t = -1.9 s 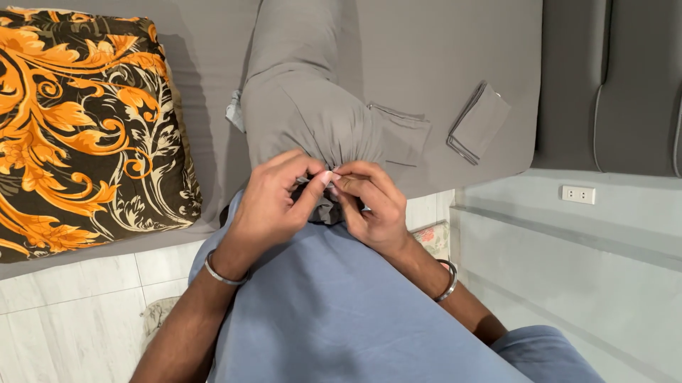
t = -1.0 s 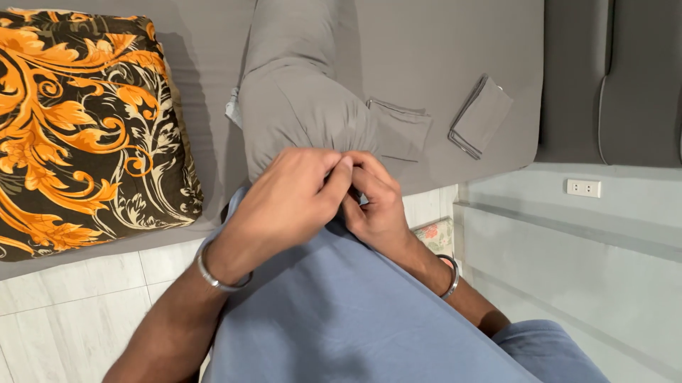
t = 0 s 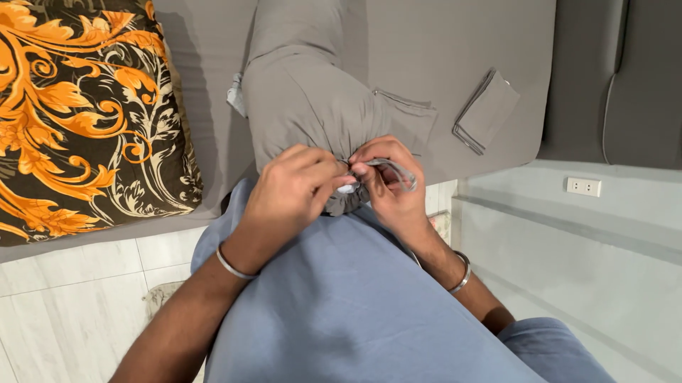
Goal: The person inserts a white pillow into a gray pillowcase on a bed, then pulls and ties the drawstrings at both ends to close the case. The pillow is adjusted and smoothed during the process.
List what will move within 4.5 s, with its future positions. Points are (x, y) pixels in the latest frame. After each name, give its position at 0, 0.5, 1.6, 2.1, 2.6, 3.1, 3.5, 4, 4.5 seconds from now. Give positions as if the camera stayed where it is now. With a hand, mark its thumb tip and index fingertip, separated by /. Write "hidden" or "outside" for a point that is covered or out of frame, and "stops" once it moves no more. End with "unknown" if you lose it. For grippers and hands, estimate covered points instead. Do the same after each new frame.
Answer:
left hand: (350, 182)/(341, 174) (352, 179)/(346, 164) (342, 178)/(342, 164) (347, 179)/(346, 166) (346, 179)/(353, 168) (349, 177)/(346, 169) (348, 170)/(342, 165) (340, 159)/(338, 158) (341, 161)/(336, 161)
right hand: (355, 163)/(356, 160) (361, 163)/(372, 154) (355, 180)/(356, 174) (358, 179)/(374, 145) (362, 179)/(378, 156) (356, 191)/(363, 158) (354, 183)/(349, 179) (349, 187)/(350, 187) (352, 195)/(351, 196)

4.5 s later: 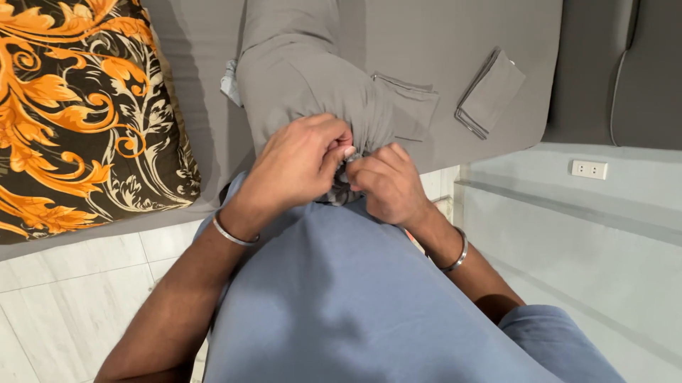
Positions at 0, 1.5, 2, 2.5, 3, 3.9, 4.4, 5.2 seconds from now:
gray bolster pillow with drawstring case: (299, 80) (315, 77) (314, 77) (317, 76) (291, 70) (289, 74) (268, 72) (251, 88)
left hand: (347, 147)/(342, 148) (358, 160)/(337, 169) (340, 140)/(317, 163) (336, 177)/(289, 166) (330, 175)/(301, 157) (330, 179)/(312, 176) (306, 171)/(284, 153) (266, 194)/(257, 169)
right hand: (358, 183)/(357, 183) (355, 175)/(373, 174) (367, 166)/(371, 183) (393, 161)/(381, 170) (343, 169)/(332, 163) (343, 177)/(325, 150) (312, 154)/(310, 146) (283, 181)/(263, 159)

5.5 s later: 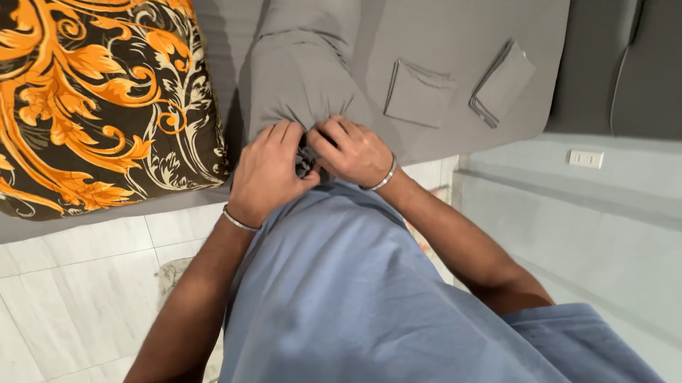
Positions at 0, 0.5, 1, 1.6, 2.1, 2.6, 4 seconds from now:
gray bolster pillow with drawstring case: (300, 64) (298, 39) (245, 68) (243, 63) (213, 61) (228, 55) outside
left hand: (315, 171)/(298, 139) (240, 110)/(241, 79) (158, 187)/(131, 173) (172, 181)/(164, 176) (162, 174)/(138, 161) (175, 179)/(152, 165) (204, 128)/(215, 119)
right hand: (323, 156)/(313, 133) (314, 154)/(303, 106) (242, 131)/(236, 124) (231, 154)/(235, 146) (222, 179)/(228, 168) (220, 147)/(241, 173) outside/(362, 13)

